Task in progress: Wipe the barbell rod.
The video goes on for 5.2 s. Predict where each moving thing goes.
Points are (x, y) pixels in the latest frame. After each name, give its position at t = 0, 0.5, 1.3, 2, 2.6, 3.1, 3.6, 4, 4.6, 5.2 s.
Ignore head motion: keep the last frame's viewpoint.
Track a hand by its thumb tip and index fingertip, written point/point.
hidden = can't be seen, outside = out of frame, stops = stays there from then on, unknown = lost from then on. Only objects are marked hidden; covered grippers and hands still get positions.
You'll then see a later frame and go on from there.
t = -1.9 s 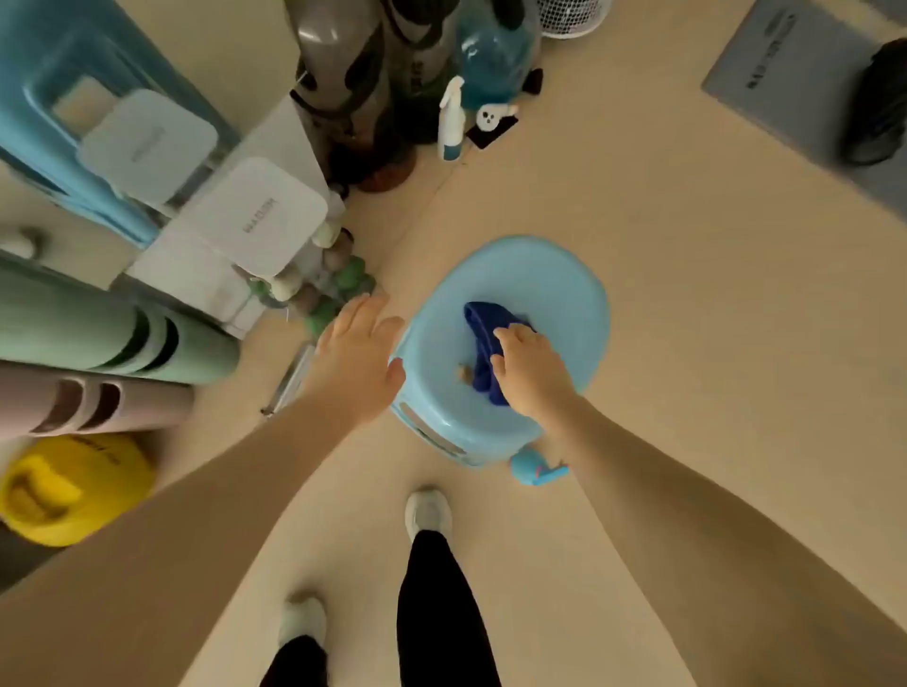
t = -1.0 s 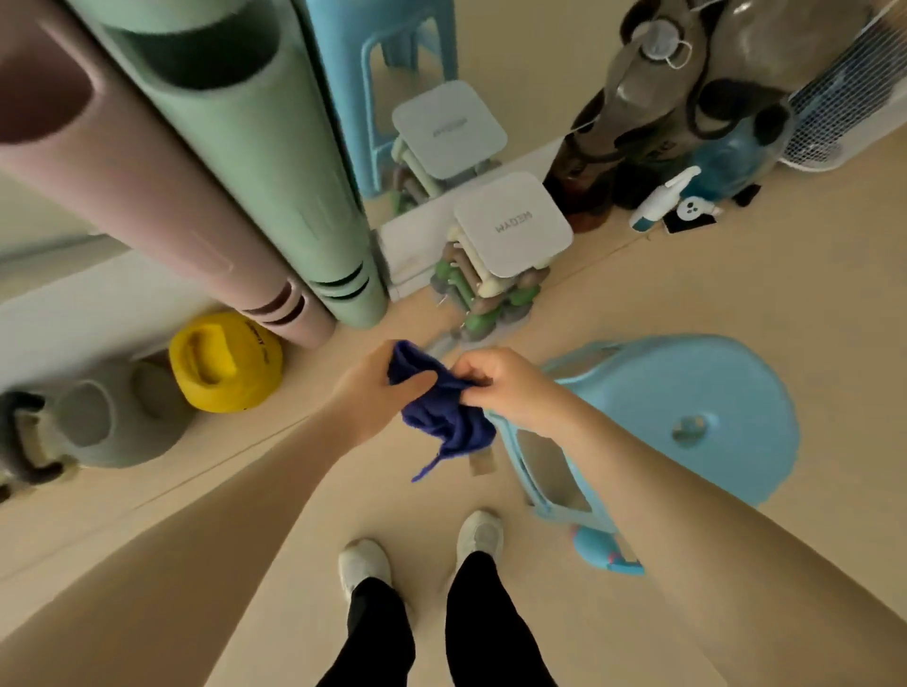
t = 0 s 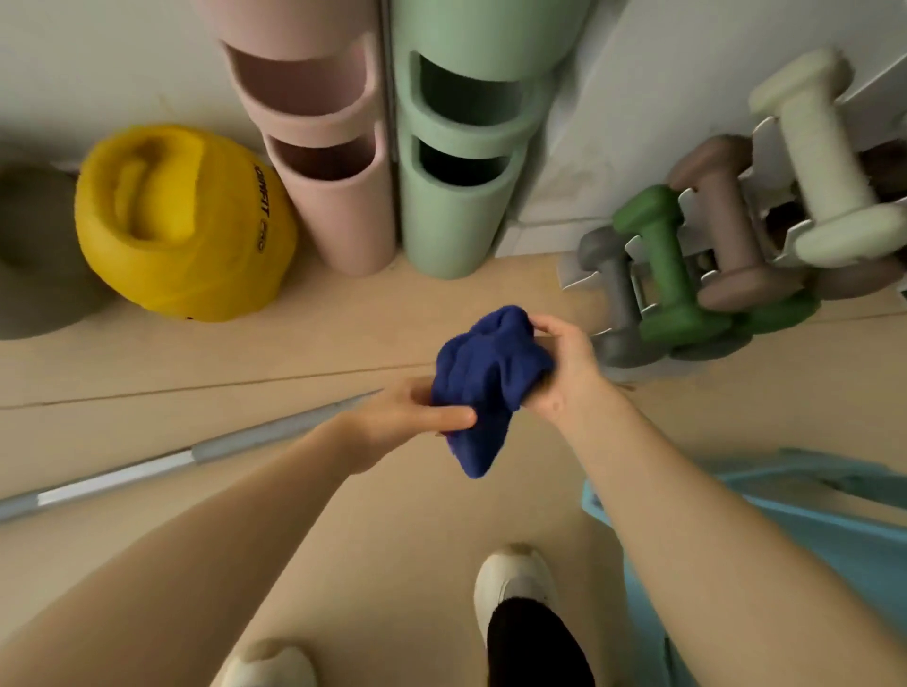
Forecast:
dark blue towel: (488, 382) (465, 377) (488, 365) (500, 351) (544, 332) (533, 317) (498, 351) (504, 378) (536, 399) (504, 406)
steel barbell rod: (116, 477) (116, 477) (123, 478) (132, 471) (130, 444) (125, 446) (136, 478) (139, 511) (144, 535) (150, 534)
left hand: (480, 414)/(484, 402) (455, 365)/(474, 357) (432, 380)/(436, 362) (426, 373)/(434, 363) (421, 346)/(430, 326) (429, 355)/(424, 351) (433, 379)/(437, 346) (453, 408)/(455, 388) (457, 435)/(463, 408) (455, 434)/(464, 409)
right hand: (518, 318)/(492, 323) (464, 374)/(454, 353) (493, 373)/(494, 353) (483, 375)/(485, 352) (546, 334)/(549, 307) (513, 341)/(520, 321) (488, 378)/(487, 362) (494, 400)/(488, 385) (539, 398)/(536, 382) (505, 434)/(493, 418)

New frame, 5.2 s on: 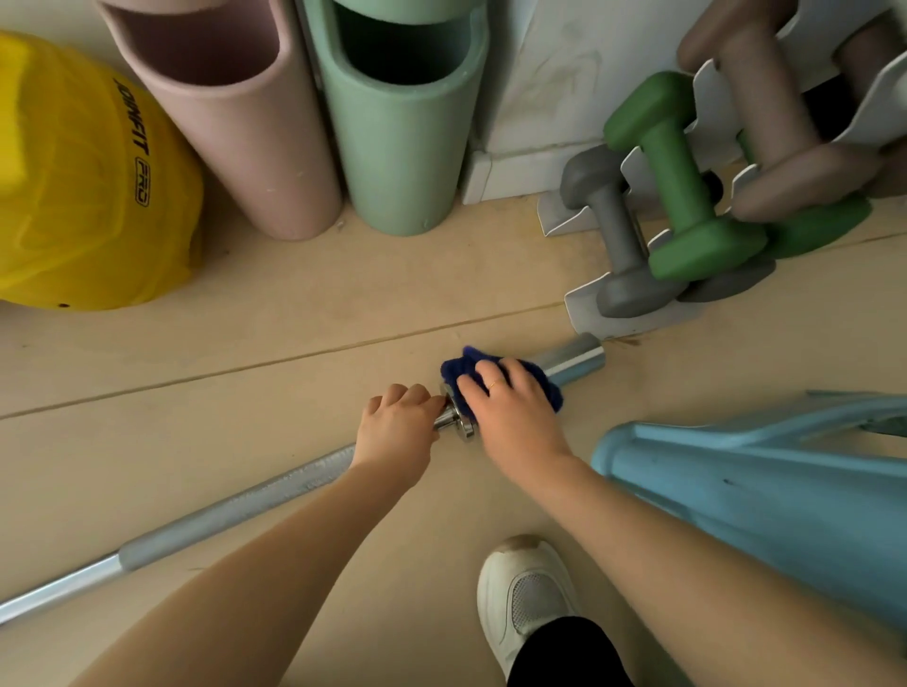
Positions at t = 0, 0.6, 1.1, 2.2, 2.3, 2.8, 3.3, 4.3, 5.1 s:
dark blue towel: (492, 378) (522, 358) (510, 331) (506, 348) (498, 323) (466, 322) (418, 341) (355, 389) (387, 365)
steel barbell rod: (57, 589) (49, 564) (51, 533) (59, 499) (56, 499) (9, 505) outside outside outside
left hand: (436, 419)/(444, 387) (414, 395)/(423, 375) (457, 398)/(440, 342) (447, 360)/(429, 314) (449, 360)/(431, 318) (360, 384)/(352, 338) (287, 414)/(285, 386) (277, 441)/(290, 408) (258, 392)/(280, 357)
right hand: (497, 412)/(480, 395) (526, 424)/(515, 360) (505, 377)/(485, 334) (523, 339)/(552, 321) (480, 347)/(499, 298) (482, 326)/(466, 290) (421, 388)/(409, 382) (373, 405)/(363, 377) (412, 390)/(392, 344)

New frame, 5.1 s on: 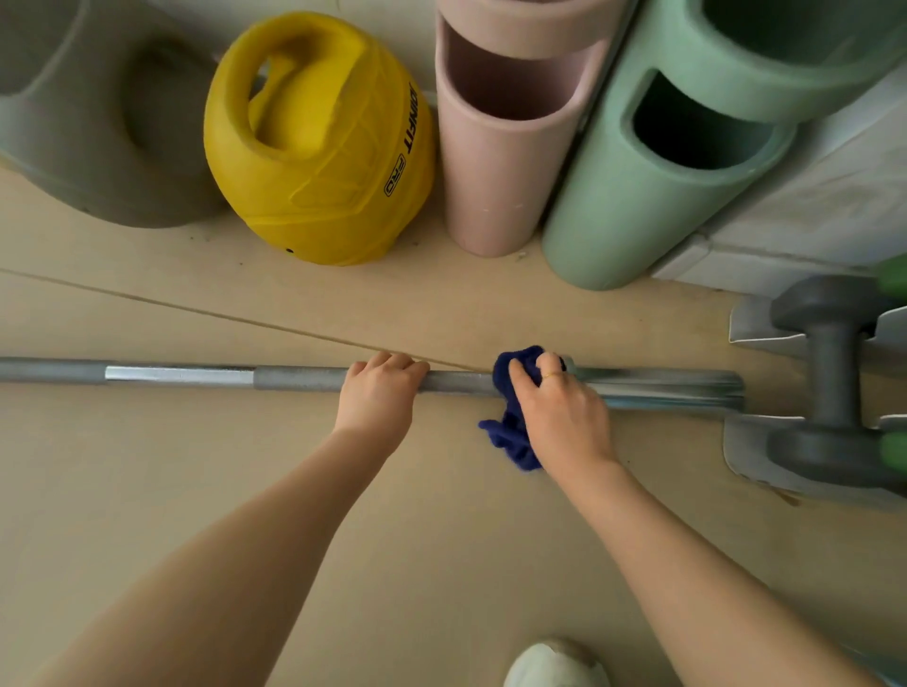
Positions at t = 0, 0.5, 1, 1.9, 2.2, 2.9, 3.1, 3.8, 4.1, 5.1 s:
dark blue towel: (514, 407) (509, 369) (470, 397) (593, 420) (611, 418) (628, 422) (580, 421) (588, 399) (528, 353) (464, 376)
steel barbell rod: (179, 375) (182, 361) (176, 380) (174, 414) (178, 416) (191, 414) (193, 412) (190, 375) (186, 366) (178, 368)
left hand: (395, 381)/(423, 356) (395, 363)/(427, 340) (403, 384)/(422, 360) (457, 420)/(458, 377) (465, 414)/(493, 387) (461, 409)/(493, 384) (463, 405)/(495, 383) (471, 380)/(488, 356) (469, 383)/(483, 333) (341, 375)/(355, 351)
right hand: (528, 441)/(528, 389) (485, 425)/(490, 378) (461, 408)/(462, 389) (626, 407)/(611, 381) (631, 424)/(620, 403) (623, 423)/(620, 391) (604, 444)/(591, 399) (603, 419)/(592, 367) (542, 384)/(536, 350) (439, 391)/(435, 362)

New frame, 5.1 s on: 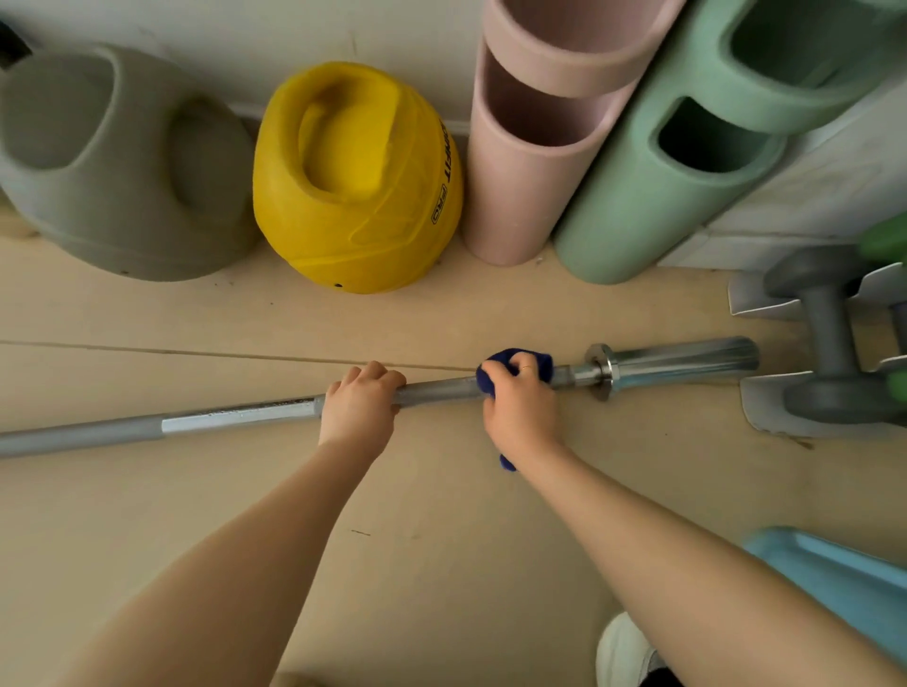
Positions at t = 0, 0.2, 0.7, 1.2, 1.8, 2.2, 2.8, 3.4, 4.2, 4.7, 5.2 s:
dark blue towel: (513, 380) (505, 408) (486, 402) (436, 389) (347, 393) (418, 393) (340, 382) (357, 443) (382, 457) (528, 458) (467, 468)
steel barbell rod: (241, 415) (241, 416) (239, 416) (239, 417) (241, 422) (242, 403) (242, 404) (250, 456) (244, 475) (237, 483) (240, 487)
left hand: (396, 397)/(403, 372) (395, 397)/(402, 372) (394, 396)/(403, 371) (306, 414)/(312, 395) (300, 427)/(304, 417) (304, 384)/(317, 372) (301, 393)/(309, 384) (319, 446)/(323, 427) (320, 457)/(335, 429) (405, 456)/(425, 422) (389, 457)/(403, 424)
right hand: (494, 397)/(482, 371) (517, 382)/(507, 372) (504, 397)/(491, 367) (407, 430)/(406, 406) (327, 458)/(316, 417) (420, 402)/(420, 362) (340, 432)/(312, 385) (353, 463)/(352, 426) (392, 461)/(383, 441) (528, 448)/(504, 420) (455, 442)/(439, 428)

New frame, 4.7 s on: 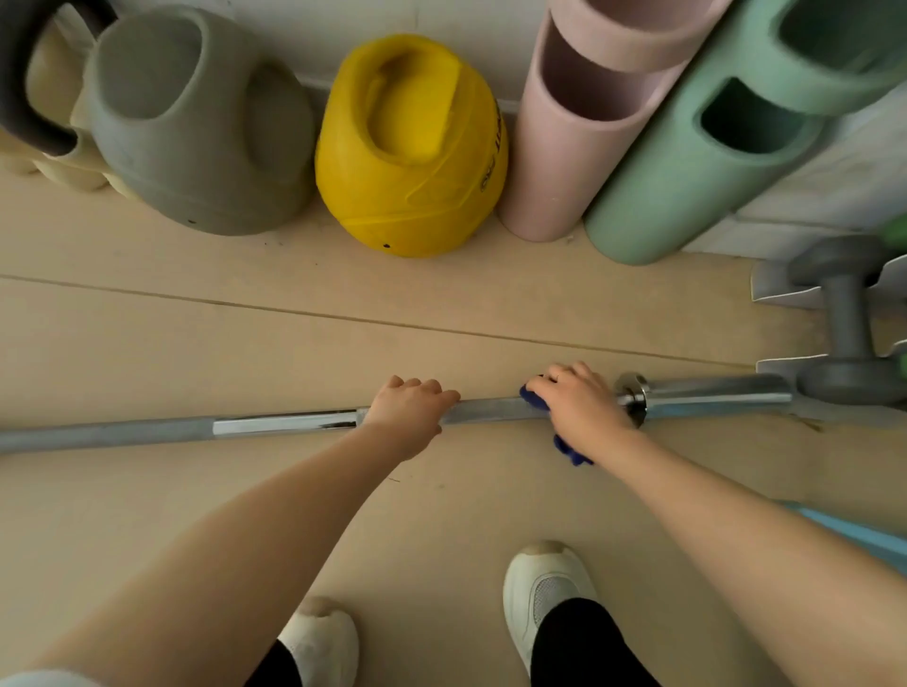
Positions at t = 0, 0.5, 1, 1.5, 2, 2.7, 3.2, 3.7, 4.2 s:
dark blue towel: (553, 419) (496, 424) (408, 412) (370, 437) (316, 443) (253, 417) (249, 410) (274, 389) (283, 366)
steel barbell rod: (286, 422) (290, 425) (298, 428) (305, 425) (296, 425) (284, 424) (281, 397) (296, 373) (299, 373)
left hand: (438, 411)/(457, 382) (423, 410)/(436, 383) (354, 393)/(372, 357) (227, 427)/(255, 381) (197, 433)/(203, 404) (193, 426)/(203, 410) (177, 395)/(205, 376) (202, 421)/(204, 391) (196, 403)/(204, 382)
right hand: (554, 410)/(532, 384) (487, 399)/(471, 387) (411, 419)/(397, 399) (368, 400)/(362, 388) (325, 425)/(317, 400) (249, 454)/(239, 411) (245, 458)/(223, 392) (286, 443)/(262, 373) (304, 413)/(281, 368)

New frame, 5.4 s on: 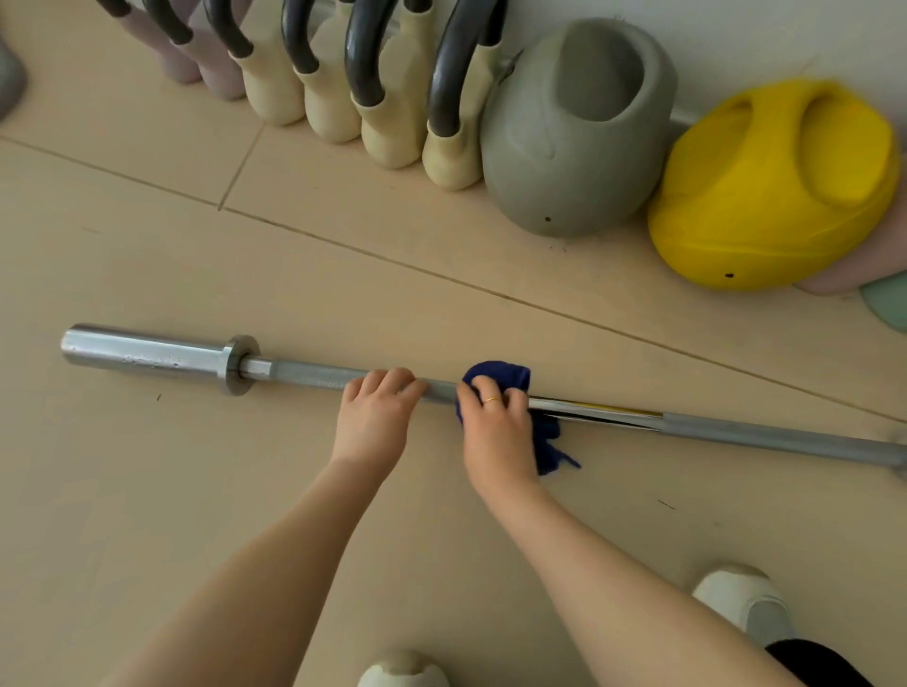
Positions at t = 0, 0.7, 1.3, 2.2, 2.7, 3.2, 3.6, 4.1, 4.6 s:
dark blue towel: (510, 404) (508, 433) (513, 425) (483, 434) (477, 432) (442, 428) (428, 413) (412, 385) (335, 388)
steel barbell rod: (592, 412) (595, 413) (604, 407) (616, 418) (610, 416) (594, 418) (589, 412) (577, 407) (544, 405)
left hand: (391, 434)/(415, 401) (399, 417)/(424, 361) (404, 415)/(421, 354) (402, 428)/(417, 369) (398, 415)/(419, 367) (380, 394)/(384, 370) (373, 397)/(372, 367) (366, 391)/(374, 362) (216, 438)/(234, 361)
right hand: (487, 416)/(469, 395) (513, 399)/(502, 376) (516, 372)/(508, 362) (485, 382)/(479, 378) (500, 389)/(488, 382) (447, 396)/(436, 385) (437, 383)/(428, 372) (425, 409)/(423, 375) (351, 378)/(354, 362)

